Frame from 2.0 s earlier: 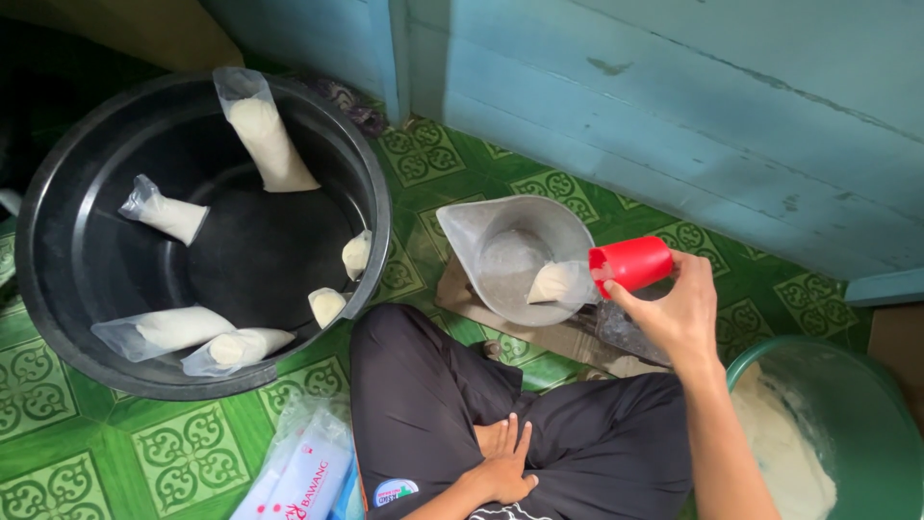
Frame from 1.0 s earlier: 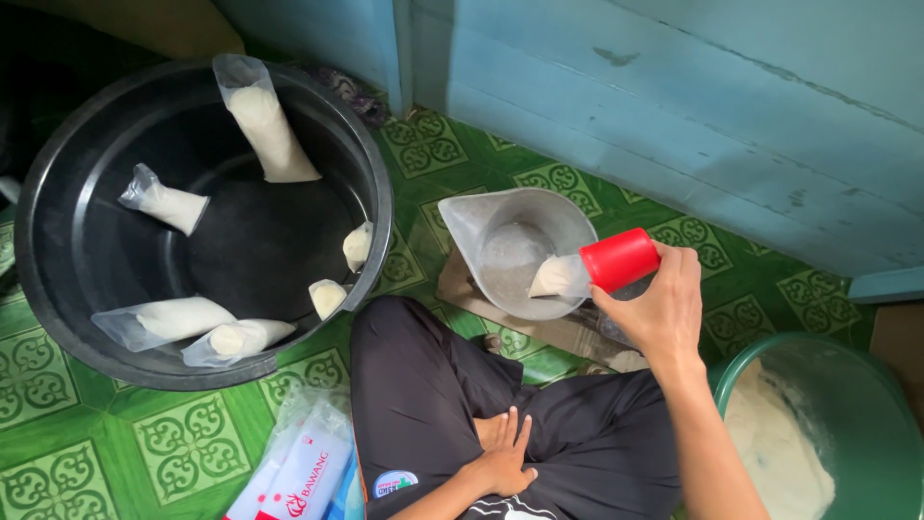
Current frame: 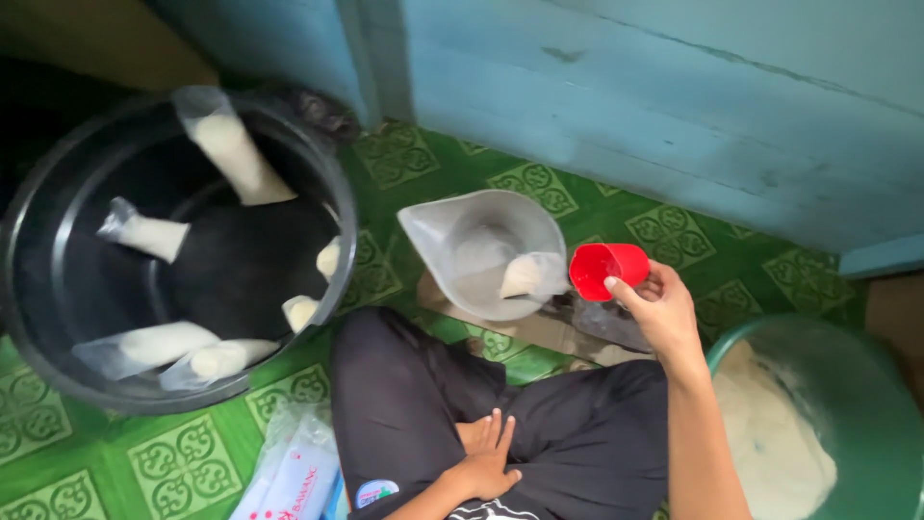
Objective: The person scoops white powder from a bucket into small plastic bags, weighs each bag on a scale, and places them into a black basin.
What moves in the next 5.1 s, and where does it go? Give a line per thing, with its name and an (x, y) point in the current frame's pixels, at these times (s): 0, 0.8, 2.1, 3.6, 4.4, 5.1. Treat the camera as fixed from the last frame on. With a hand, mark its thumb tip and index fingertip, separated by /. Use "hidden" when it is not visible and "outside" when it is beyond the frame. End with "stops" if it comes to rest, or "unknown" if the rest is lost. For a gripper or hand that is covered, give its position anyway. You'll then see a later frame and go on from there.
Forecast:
red plastic cup: (608, 270) (798, 421) (812, 432) (615, 263) (578, 253) (573, 254)
left hand: (518, 474)/(510, 418) (506, 478)/(501, 417) (500, 472)/(492, 415) (524, 473)/(515, 423) stops
right hand: (609, 281)/(632, 261) (775, 418)/(814, 425) (824, 443)/(825, 444) (603, 282)/(646, 244) (557, 286)/(604, 244) (552, 286)/(600, 242)

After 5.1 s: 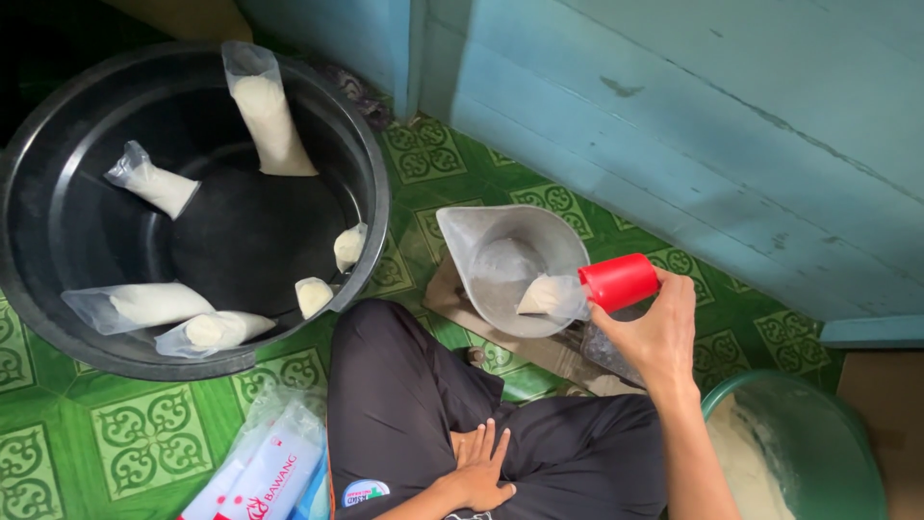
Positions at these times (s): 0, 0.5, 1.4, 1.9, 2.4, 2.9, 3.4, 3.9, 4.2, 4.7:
red plastic cup: (619, 282) (610, 278) (628, 287) (611, 279) (606, 276) (604, 277) (610, 281) (623, 287) (654, 315) (778, 445)
left hand: (517, 487)/(509, 430) (515, 485)/(507, 429) (557, 347)/(566, 336) (549, 324)/(555, 277) (548, 323)/(558, 277) (546, 323)/(556, 278) (541, 320)/(554, 277) (537, 322)/(551, 275) (573, 389)/(578, 349) outside/(584, 495)
right hand: (593, 310)/(647, 275) (588, 308)/(638, 272) (601, 318)/(659, 286) (591, 318)/(643, 273) (587, 314)/(638, 267) (586, 313)/(637, 265) (591, 317)/(644, 269) (596, 319)/(653, 283) (669, 329)/(676, 315) (794, 455)/(792, 460)

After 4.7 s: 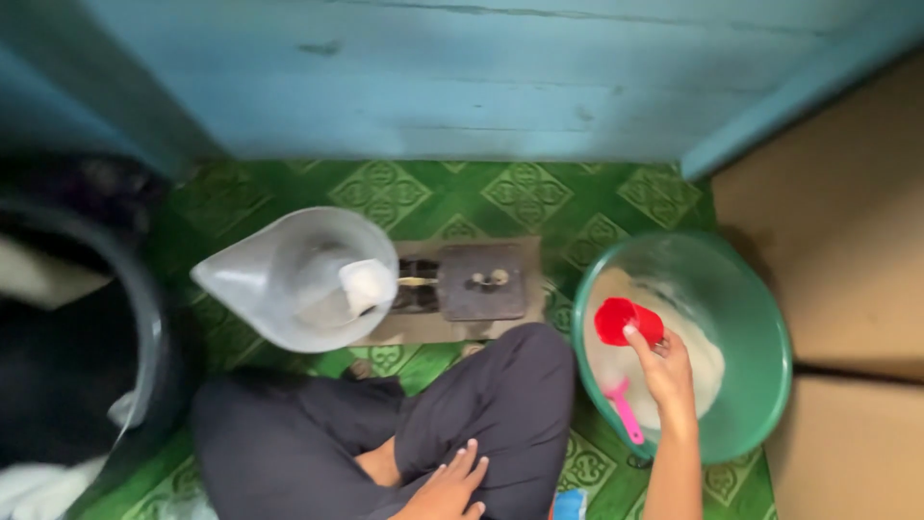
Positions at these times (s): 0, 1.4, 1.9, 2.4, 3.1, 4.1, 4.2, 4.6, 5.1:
red plastic cup: (628, 322) (627, 364) (601, 375) stops
small clear bag of white powder: (365, 285) (365, 285) (365, 285) (362, 287) (317, 363) (319, 318) (329, 306) (358, 282) (383, 280)
left hand: (482, 503)/(488, 460) (476, 471)/(494, 458) unknown
right hand: (631, 330)/(644, 330) (601, 362)/(601, 360) (398, 294)/(405, 272) (346, 267)/(350, 270) (246, 362)/(251, 371) (287, 329)/(293, 328) (305, 309)/(309, 304) (336, 279)/(336, 277) (374, 272)/(373, 270)

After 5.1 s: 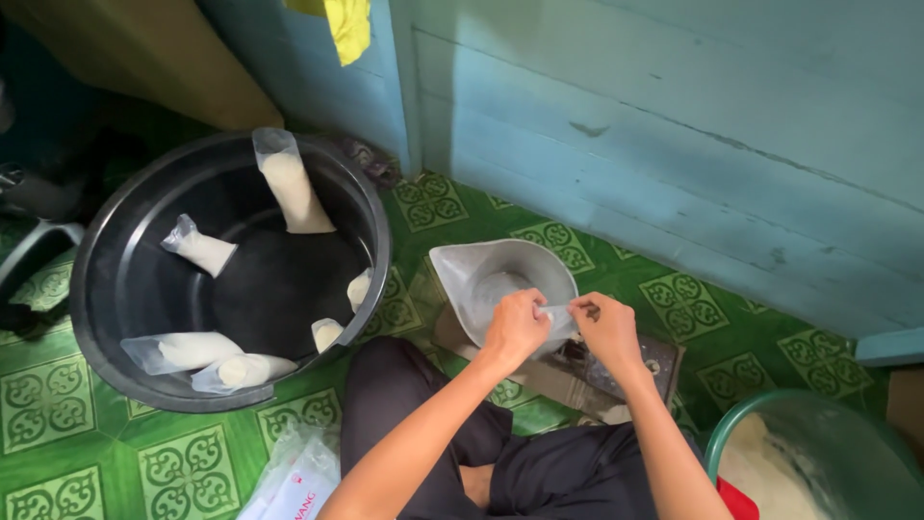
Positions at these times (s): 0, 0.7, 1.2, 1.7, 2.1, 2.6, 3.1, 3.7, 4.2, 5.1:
red plastic cup: (738, 501) (738, 501) (738, 501) (738, 501) (738, 501) (741, 493) (780, 474) (762, 472) (804, 506) (808, 441)
left hand: (540, 316)/(543, 310) (554, 322)/(550, 296) (544, 331)/(541, 308) (569, 463)/(548, 441) (549, 469)/(544, 456) (543, 467)/(541, 449) stops
right hand: (575, 310)/(572, 308) (569, 323)/(575, 310) (577, 311)/(581, 313) (599, 352)/(600, 337) (727, 418)/(734, 404) (735, 471)/(765, 512) (758, 480)/(817, 477) (767, 467)/(778, 478) (818, 512)/(821, 515) (828, 449)/(828, 438)

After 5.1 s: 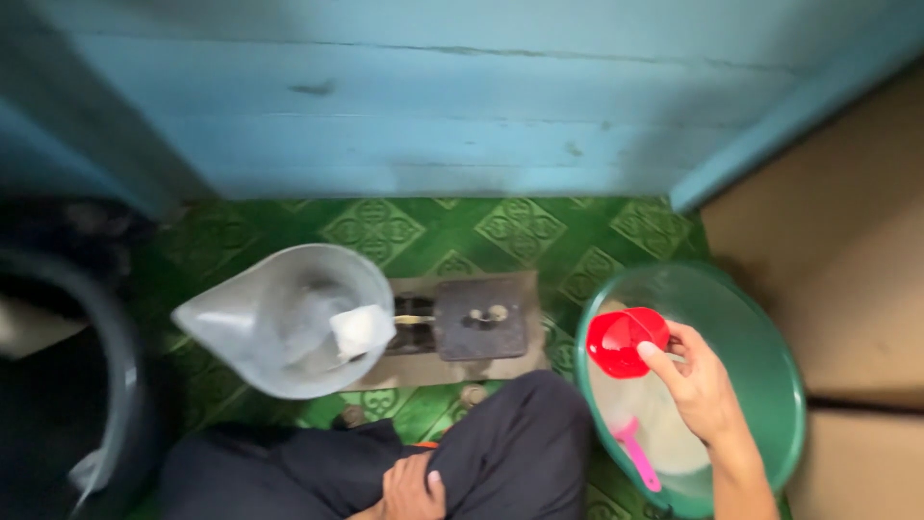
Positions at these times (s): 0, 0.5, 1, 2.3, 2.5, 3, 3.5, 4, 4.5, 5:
red plastic cup: (628, 341) (407, 311) (320, 316) (317, 323) (315, 323) (317, 323) (321, 323) (310, 328) (307, 330) (403, 322)
right hand: (642, 346)/(644, 328) (416, 329)/(452, 271) (342, 353)/(367, 276) (347, 359)/(365, 282) (345, 358)/(364, 282) (345, 355)/(367, 283) (346, 356)/(371, 285) (346, 361)/(354, 288) (339, 362)/(351, 291) (422, 333)/(437, 296)

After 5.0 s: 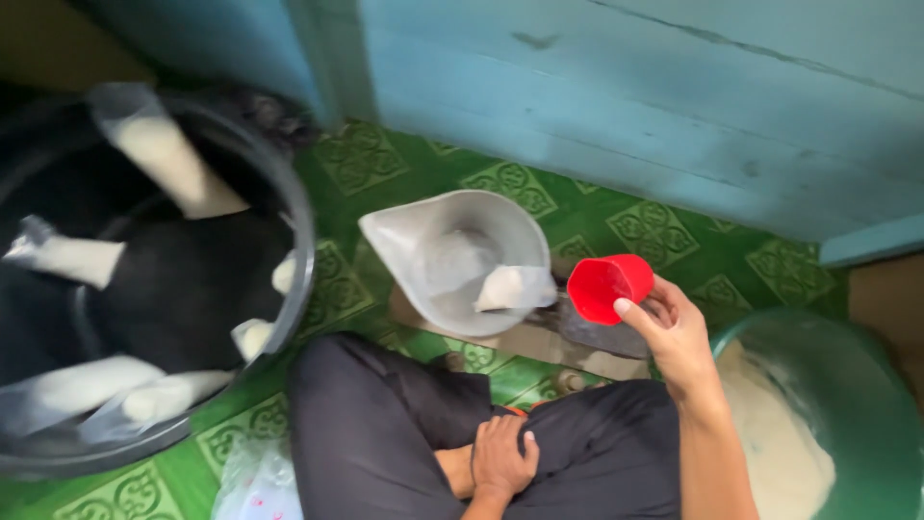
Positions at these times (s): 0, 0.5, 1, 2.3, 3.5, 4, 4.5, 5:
red plastic cup: (609, 287) (800, 381) (783, 424) (816, 424) (605, 267) (568, 259) stops
left hand: (532, 435)/(526, 422) (537, 436)/(535, 414) (543, 435)/(538, 412) (550, 434)/(545, 414) (535, 427)/(533, 420) stops
right hand: (621, 304)/(632, 273) (816, 393)/(810, 383) (772, 420)/(779, 429) (835, 434)/(825, 425) (597, 294)/(637, 246) (553, 297)/(600, 235) stops

